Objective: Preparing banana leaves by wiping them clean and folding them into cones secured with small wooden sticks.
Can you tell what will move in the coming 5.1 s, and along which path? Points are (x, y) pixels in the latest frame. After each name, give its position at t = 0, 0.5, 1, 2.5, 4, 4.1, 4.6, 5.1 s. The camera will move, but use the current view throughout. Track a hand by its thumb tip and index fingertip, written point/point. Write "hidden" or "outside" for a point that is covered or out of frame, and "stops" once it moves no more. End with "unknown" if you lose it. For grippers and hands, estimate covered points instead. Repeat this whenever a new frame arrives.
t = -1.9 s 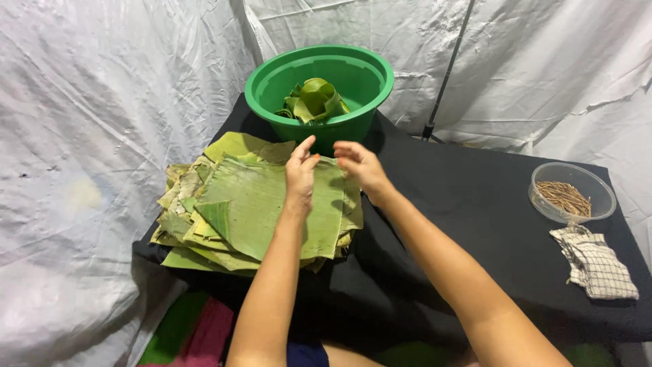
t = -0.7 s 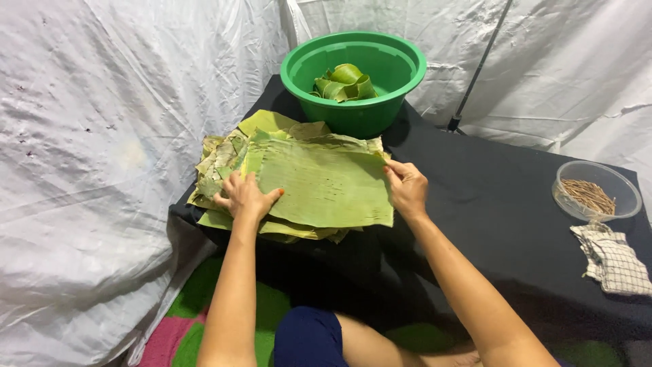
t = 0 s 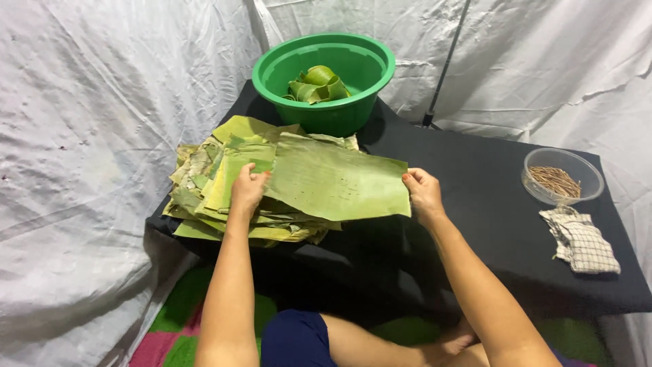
wide banana leaf: (338, 181) (372, 192) (454, 207) (472, 225) (474, 223) (475, 220) (469, 221) (474, 225)
white checked cloth: (582, 241) (582, 241) (582, 241) (515, 186) (418, 224) (432, 222) (470, 223) (584, 244)
left hand: (268, 174)/(257, 167) (298, 171)/(298, 167) (371, 186)/(375, 177) (407, 216)/(410, 196) (400, 219)/(406, 200) stops
right hand: (405, 176)/(401, 173) (439, 199)/(441, 179) (527, 219)/(532, 202) (514, 204)/(519, 181) (422, 238)/(409, 224) (434, 236)/(426, 223) (477, 240)/(459, 228) (563, 256)/(546, 235)

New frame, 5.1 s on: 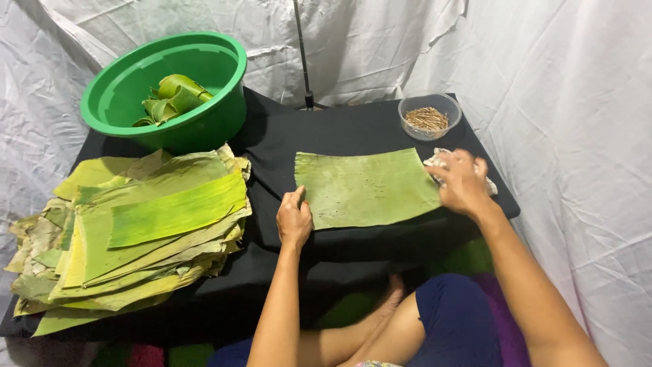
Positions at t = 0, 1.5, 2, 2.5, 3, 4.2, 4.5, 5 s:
wide banana leaf: (367, 189) (355, 201) (351, 197) (351, 194) (353, 196) (331, 172) (334, 178) (346, 192)
white checked cloth: (458, 170) (353, 153) (390, 161) (386, 171) (466, 175) stops
left hand: (304, 205)/(305, 187) (301, 201)/(304, 191) (300, 200)/(301, 189) (300, 199)/(302, 188) (294, 191)/(285, 178) (339, 203)/(322, 199) (317, 210)/(311, 192) (300, 198)/(307, 190)
right hand: (446, 186)/(429, 173) (361, 178)/(351, 162) (400, 180)/(388, 170) (398, 188)/(383, 183) (405, 166)/(405, 144) (360, 223)/(357, 219) (378, 176)/(384, 170) (396, 172)/(403, 162)

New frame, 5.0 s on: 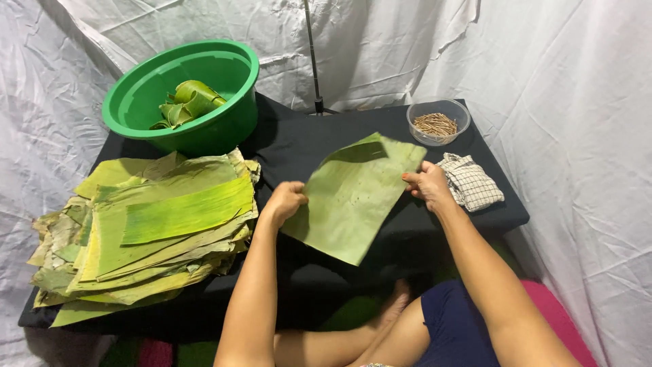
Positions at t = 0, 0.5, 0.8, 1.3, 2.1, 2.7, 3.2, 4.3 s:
left hand: (306, 201)/(313, 193) (306, 194)/(321, 179) (309, 192)/(315, 177) (309, 193)/(306, 166) (318, 183)/(329, 172) (314, 178)/(312, 173) (315, 182)/(311, 172) (311, 180)/(307, 174)
right hand: (402, 177)/(410, 167) (411, 157)/(413, 161) (393, 163)/(393, 160) (369, 190)/(389, 208) (376, 188)/(380, 191) (396, 171)/(408, 156) (380, 184)/(379, 180) (389, 192)/(370, 158)

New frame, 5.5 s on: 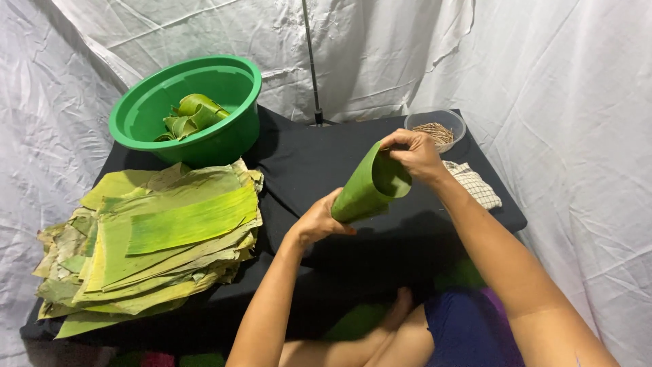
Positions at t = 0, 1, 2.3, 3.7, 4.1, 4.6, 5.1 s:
wide banana leaf: (369, 188) (347, 157) (346, 174) stops
left hand: (362, 237)/(361, 196) (351, 203)/(338, 188) (352, 186)/(347, 180) (344, 183)/(327, 166) (342, 185)/(332, 159) (339, 185)/(337, 169) (337, 185)/(336, 169)
right hand: (391, 158)/(378, 148) (401, 145)/(388, 134) (360, 219)/(360, 198) (397, 181)/(394, 174) (436, 133)/(430, 128) (425, 140)/(424, 140) (422, 157)/(429, 157)

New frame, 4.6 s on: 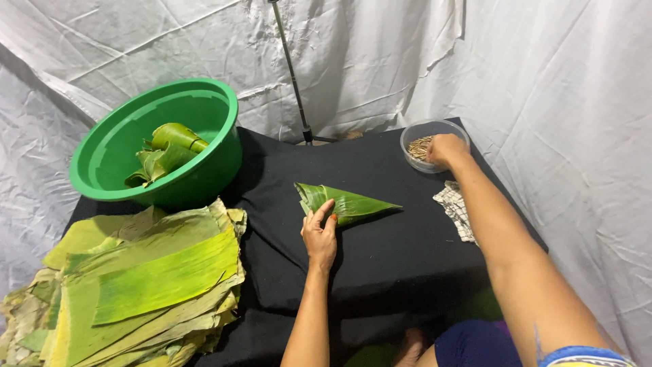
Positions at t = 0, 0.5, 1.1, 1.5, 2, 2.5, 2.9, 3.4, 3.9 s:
wide banana leaf: (342, 205) (340, 206) (329, 205) (322, 204) stops
small wooden stick: hidden hidden (357, 202) (340, 208) (334, 214) (332, 215) stops
left hand: (336, 218)/(333, 201) (334, 218)/(332, 201) (332, 216)/(295, 191) (329, 214)/(323, 208) (328, 214)/(324, 204) (331, 215)/(328, 207) (319, 212)/(323, 220) (324, 213)/(327, 219) (320, 213)/(324, 214)
right hand: (428, 158)/(426, 158) (426, 178)/(433, 177) (362, 203)/(358, 197) (343, 208)/(343, 202) (338, 218)/(338, 215) (336, 217)/(337, 214) (334, 220)/(332, 214) (332, 219)/(333, 213) (340, 218)/(342, 204)

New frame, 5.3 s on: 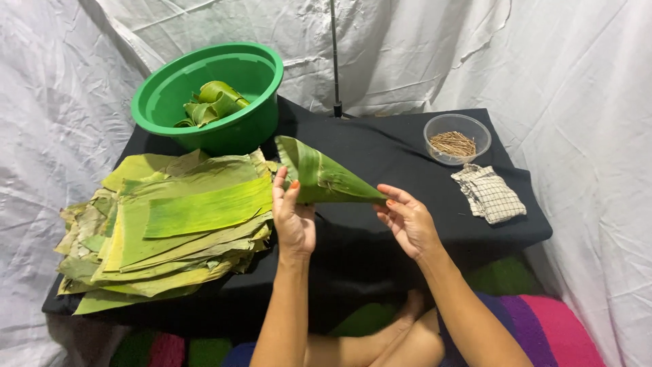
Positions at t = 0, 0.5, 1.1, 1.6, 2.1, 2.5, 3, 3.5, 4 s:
wide banana leaf: (322, 176) (242, 153) (174, 111) (197, 99) (205, 100) stops
small wooden stick: (331, 185) (251, 160) hidden hidden hidden hidden hidden hidden hidden
narrow bright green banana leaf strip: (210, 209) (210, 209) (210, 209) (210, 209) (210, 209) (207, 210) (223, 201) (225, 194) (179, 183)
left hand: (297, 181)/(283, 166) (198, 167)/(195, 151) (140, 125)/(152, 120) (240, 116)/(219, 109) (189, 180)/(172, 170) (173, 225)/(144, 216) (171, 227)/(139, 219) (174, 223)/(157, 214) (142, 205)/(108, 188)
right hand: (388, 201)/(381, 187) (324, 168)/(318, 154) (242, 110)/(256, 86) (242, 131)/(242, 103) (244, 176)/(243, 153) (252, 210)/(253, 181) (273, 191)/(279, 167) (275, 176)/(276, 172) (265, 186)/(262, 176)

